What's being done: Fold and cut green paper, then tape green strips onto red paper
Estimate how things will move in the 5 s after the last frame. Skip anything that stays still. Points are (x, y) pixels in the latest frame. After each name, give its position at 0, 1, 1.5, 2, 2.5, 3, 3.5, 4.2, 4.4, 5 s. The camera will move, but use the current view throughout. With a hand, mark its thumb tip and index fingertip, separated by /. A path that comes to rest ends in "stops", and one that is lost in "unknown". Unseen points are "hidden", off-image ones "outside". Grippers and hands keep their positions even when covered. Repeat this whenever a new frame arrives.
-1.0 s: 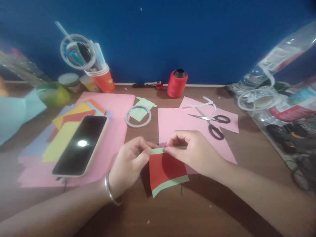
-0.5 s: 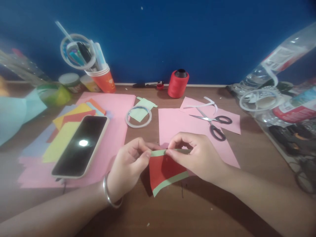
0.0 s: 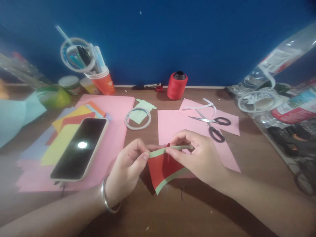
red paper with green border: (165, 168) (162, 165) (159, 166) (156, 165) (156, 166) (157, 167) (157, 172) (161, 191) stops
light green paper strip: (162, 151) (162, 149) (160, 147) (160, 147) (160, 148) (161, 149) (157, 162) (157, 167) (159, 164) (160, 164)
left hand: (149, 152)/(147, 157) (145, 150)/(143, 156) (144, 147)/(142, 155) (140, 147)/(141, 156) (141, 147)/(142, 156) (144, 151)/(145, 158) (139, 150)/(155, 148) (161, 166)/(154, 173) (160, 166)/(153, 173) (160, 167)/(149, 175)
right hand: (170, 149)/(172, 147) (172, 144)/(174, 142) (174, 145)/(175, 141) (175, 142)/(176, 142) (175, 142)/(177, 141) (175, 142)/(177, 140) (170, 150)/(172, 146) (171, 158)/(168, 155) (171, 158)/(167, 155) (171, 156)/(170, 149)

